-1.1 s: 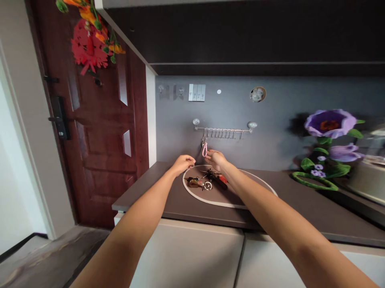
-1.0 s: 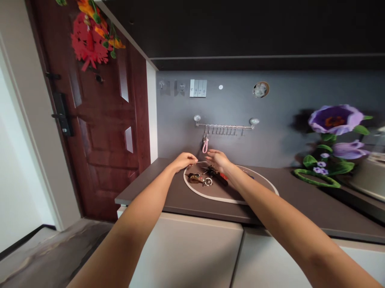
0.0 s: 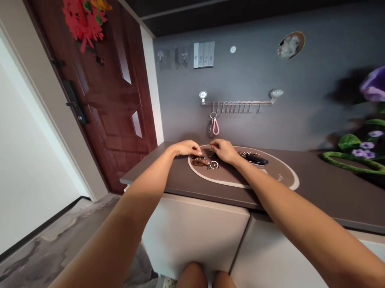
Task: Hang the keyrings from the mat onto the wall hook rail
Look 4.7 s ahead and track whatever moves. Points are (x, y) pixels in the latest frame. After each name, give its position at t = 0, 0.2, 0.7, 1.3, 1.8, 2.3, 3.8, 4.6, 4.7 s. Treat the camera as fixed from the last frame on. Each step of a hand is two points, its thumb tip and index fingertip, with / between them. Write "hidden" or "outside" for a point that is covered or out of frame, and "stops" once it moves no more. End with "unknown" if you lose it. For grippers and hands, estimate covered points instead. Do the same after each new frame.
keyring with small black fob: hidden (205, 152) (202, 147) (204, 145) (206, 144) (214, 136) (219, 119) stops
left hand: (202, 155)/(201, 156) (203, 151)/(201, 152) (203, 142)/(201, 144) (204, 139)/(202, 140) (206, 139)/(205, 141) (208, 140)/(206, 143) (207, 141)/(206, 145) (209, 149)/(209, 149) (208, 151)/(208, 151)
right hand: (212, 146)/(209, 145) (212, 146)/(209, 145) (209, 146)/(206, 144) (206, 142)/(207, 143) (208, 140)/(210, 142) (216, 132)/(218, 134) (221, 117)/(220, 115) (218, 124)/(217, 122) (218, 128)/(217, 126)

